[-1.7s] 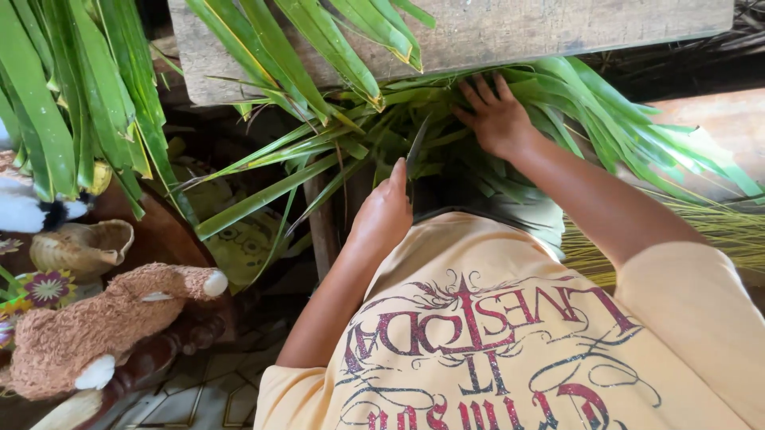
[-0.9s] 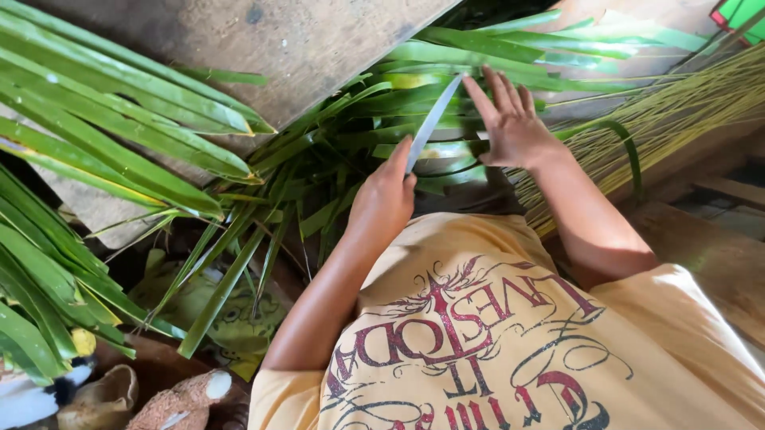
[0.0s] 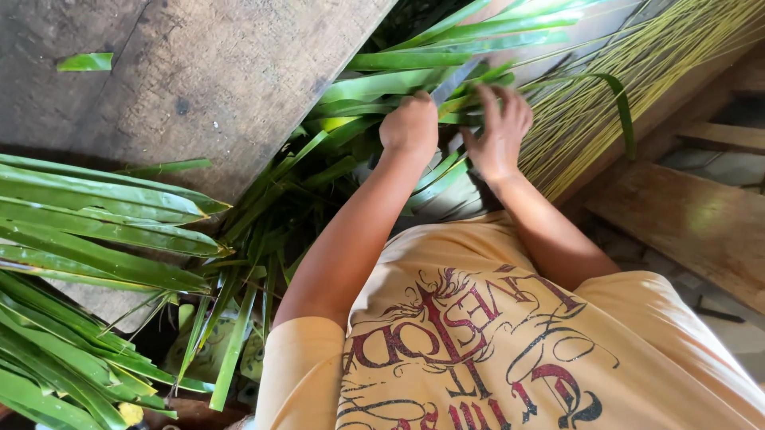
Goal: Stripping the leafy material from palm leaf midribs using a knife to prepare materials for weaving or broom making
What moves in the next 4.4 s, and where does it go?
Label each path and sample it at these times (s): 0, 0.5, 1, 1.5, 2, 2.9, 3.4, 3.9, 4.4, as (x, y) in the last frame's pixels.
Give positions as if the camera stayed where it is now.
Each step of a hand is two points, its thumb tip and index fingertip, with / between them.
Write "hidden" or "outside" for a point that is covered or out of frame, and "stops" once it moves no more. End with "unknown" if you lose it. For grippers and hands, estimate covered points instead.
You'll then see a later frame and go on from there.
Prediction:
knife with black handle: (449, 86) (421, 47) (492, 122) (458, 110) (452, 64) (410, 55) (405, 62) (433, 97) (429, 78)
pile of stripped green leaf scraps: (388, 102) (372, 99) (369, 104) (369, 104) (369, 104) (362, 86) (351, 91) (351, 108) (351, 108)
left hand: (423, 117)/(416, 110) (398, 86)/(394, 79) (474, 172)/(456, 139) (424, 143)/(426, 127) (428, 118)/(418, 84) (398, 118)/(382, 83) (393, 122)/(378, 86) (423, 141)/(416, 135) (420, 125)/(413, 117)
right hand: (463, 130)/(477, 86) (497, 117)/(552, 62) (531, 104)/(562, 58) (564, 100)/(558, 79) (502, 96)/(501, 83) (416, 40)/(442, 23) (429, 53)/(425, 67) (440, 88)/(437, 56) (470, 146)/(486, 150)

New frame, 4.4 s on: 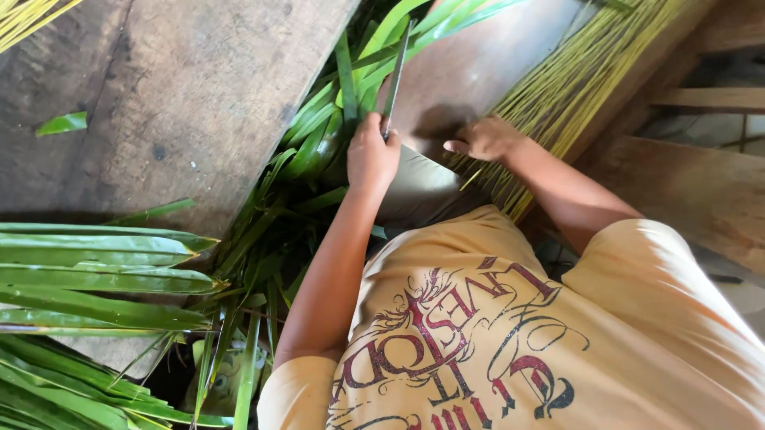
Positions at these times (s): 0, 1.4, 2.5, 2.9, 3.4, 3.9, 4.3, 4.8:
knife with black handle: (394, 86) (301, 214) (165, 356) (189, 320) (227, 292) (208, 336) (177, 327) (142, 332)
pile of stripped green leaf scraps: (323, 125) (287, 184) outside stops
green palm leaflet with midrib: (102, 245) (102, 245) (55, 271) (125, 274) (151, 302) (149, 318) (128, 339) (140, 324)
left hand: (392, 132)/(385, 125) (320, 261)/(307, 249) (212, 374)/(205, 359) (231, 345)/(225, 331) (258, 321)/(225, 298) (241, 363)/(211, 356) (226, 351)/(196, 348) (206, 350)/(174, 350)
right hand: (446, 146)/(464, 148) (338, 39)/(347, 33) (136, 271)/(126, 252) (232, 266)/(232, 263) (245, 281)/(254, 288) (239, 307)/(246, 310) (237, 316)/(258, 324) (238, 297)/(228, 287)

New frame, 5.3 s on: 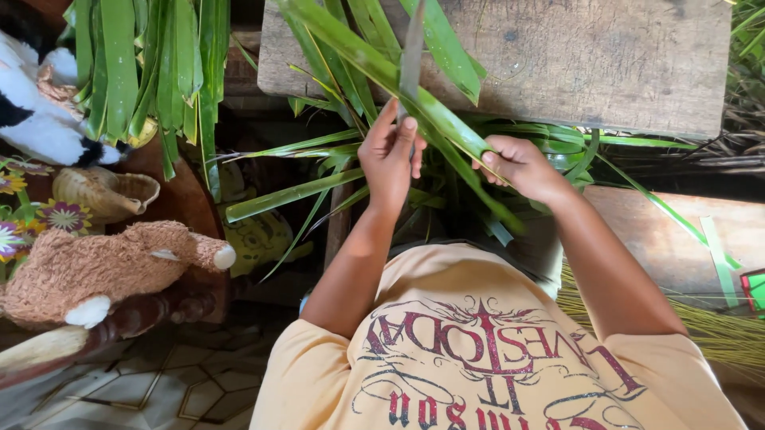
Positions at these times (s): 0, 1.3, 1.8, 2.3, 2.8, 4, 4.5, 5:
knife with black handle: (410, 66) (387, 103) (417, 109) (399, 110) (373, 110) (385, 108) (397, 103) (389, 108)
green palm leaflet with midrib: (400, 90) (390, 109) (386, 112) (398, 122) (403, 127) (402, 131) (402, 137) (390, 135)
left hand: (409, 124)/(395, 98) (399, 128)/(389, 117) (423, 139)/(410, 127) (408, 139)/(396, 131) (384, 137)/(368, 124) (394, 147)/(382, 130) (398, 144)/(389, 117) (395, 150)/(380, 125)
right hand: (483, 155)/(479, 167) (468, 126)/(463, 129) (449, 126)/(449, 129) (445, 127)/(441, 131) (451, 131)/(452, 135) (387, 130)/(403, 129) (402, 129)/(408, 135) (391, 135)/(401, 134)

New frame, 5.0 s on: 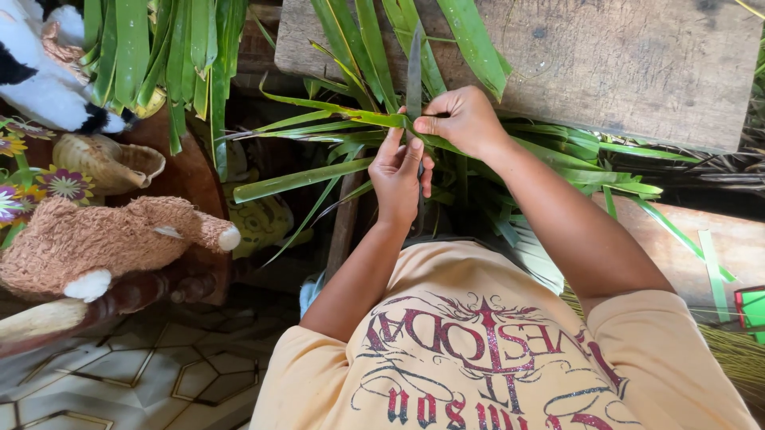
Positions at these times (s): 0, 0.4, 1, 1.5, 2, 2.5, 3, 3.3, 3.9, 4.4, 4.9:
knife with black handle: (414, 98) (374, 103) (415, 101) (480, 124) (452, 109) (368, 86) (387, 87) (365, 79) (420, 93) (509, 116) (424, 95)
green palm leaflet with midrib: (412, 125) (405, 118) (418, 121) (446, 116) (433, 121) (440, 125) (437, 129) (439, 129) (515, 115) (507, 116) (502, 120)
left hand: (416, 142)/(403, 115) (383, 135)/(363, 114) (418, 144)/(414, 120) (471, 161)/(455, 122) (449, 146)/(439, 119) (378, 126)/(368, 105) (396, 128)/(379, 106) (377, 121)/(359, 100) (454, 142)/(398, 106) (537, 192)/(489, 124) (431, 124)/(417, 92)
right hand: (412, 126)/(422, 126) (408, 132)/(417, 130) (426, 145)/(413, 110) (469, 134)/(468, 143) (458, 137)/(461, 143) (458, 130)/(456, 126) (462, 129)/(434, 113) (451, 125)/(435, 116) (450, 87)/(415, 79) (422, 84)/(388, 73) (433, 108)/(424, 90)

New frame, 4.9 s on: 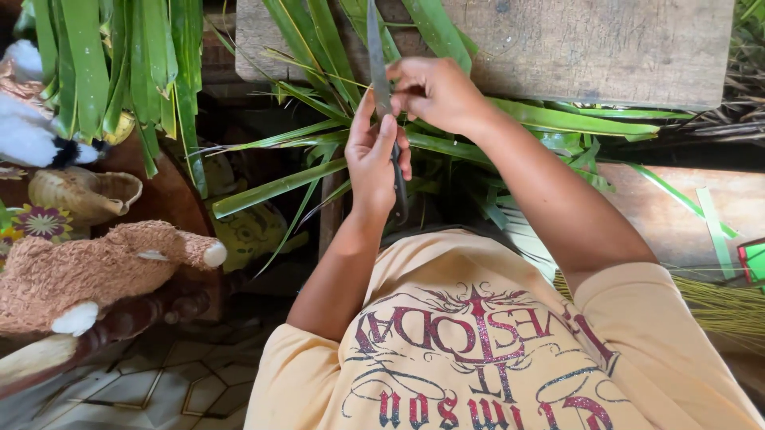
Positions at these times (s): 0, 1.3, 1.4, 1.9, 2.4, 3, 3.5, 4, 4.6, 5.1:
knife with black handle: (381, 90) (437, 97) (434, 97) (362, 71) (340, 69) (339, 69) (396, 78) (427, 81) (397, 81) (418, 80)
green palm leaflet with midrib: (466, 105) (394, 99) (393, 100) (382, 104) (375, 109) (383, 113) (366, 92) (361, 91) (393, 76) (378, 81)
left hand: (392, 118)/(375, 87) (431, 131)/(424, 105) (429, 129)/(422, 106) (373, 115)/(358, 93) (352, 114)/(337, 94) (350, 112)/(337, 92) (400, 117)/(392, 90) (428, 124)/(412, 87) (404, 115)/(356, 91) (421, 119)/(409, 79)
right hand: (395, 101)/(383, 84) (441, 116)/(453, 123) (438, 119)/(452, 127) (435, 128)/(422, 107) (433, 118)/(420, 118) (434, 114)/(415, 109) (432, 120)/(420, 104) (468, 119)/(467, 111) (472, 132)/(470, 109) (465, 140)/(462, 138)

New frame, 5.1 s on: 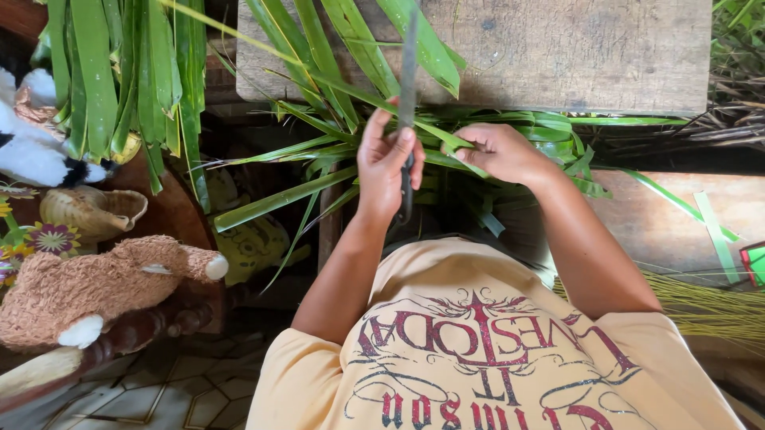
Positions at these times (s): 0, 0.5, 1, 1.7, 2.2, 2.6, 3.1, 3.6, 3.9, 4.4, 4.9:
knife with black handle: (406, 96) (464, 126) (449, 114) (353, 81) (369, 72) (308, 77) (442, 109) (426, 99) (451, 112) (416, 86) (368, 73)
green palm leaflet with midrib: (371, 98) (377, 90) (376, 94) (377, 111) (368, 104) (488, 91) (507, 120) (499, 126) (495, 143) (498, 155) (504, 139)
left hand: (410, 133)/(398, 96) (447, 161)/(441, 126) (440, 147)/(427, 126) (362, 115)/(362, 106) (374, 122)/(379, 111) (330, 112)/(306, 92) (436, 151)/(432, 121) (424, 137)/(425, 126) (438, 154)/(427, 117) (409, 132)/(373, 87) (364, 126)/(348, 90)
right hand: (456, 151)/(453, 149) (462, 137)/(459, 142) (448, 139)/(459, 155) (461, 156)/(455, 155) (463, 152)/(446, 139) (490, 120)/(482, 117) (470, 120)/(466, 112) (449, 131)/(446, 114) (452, 127)/(448, 144) (459, 144)/(451, 146) (478, 134)/(472, 134)

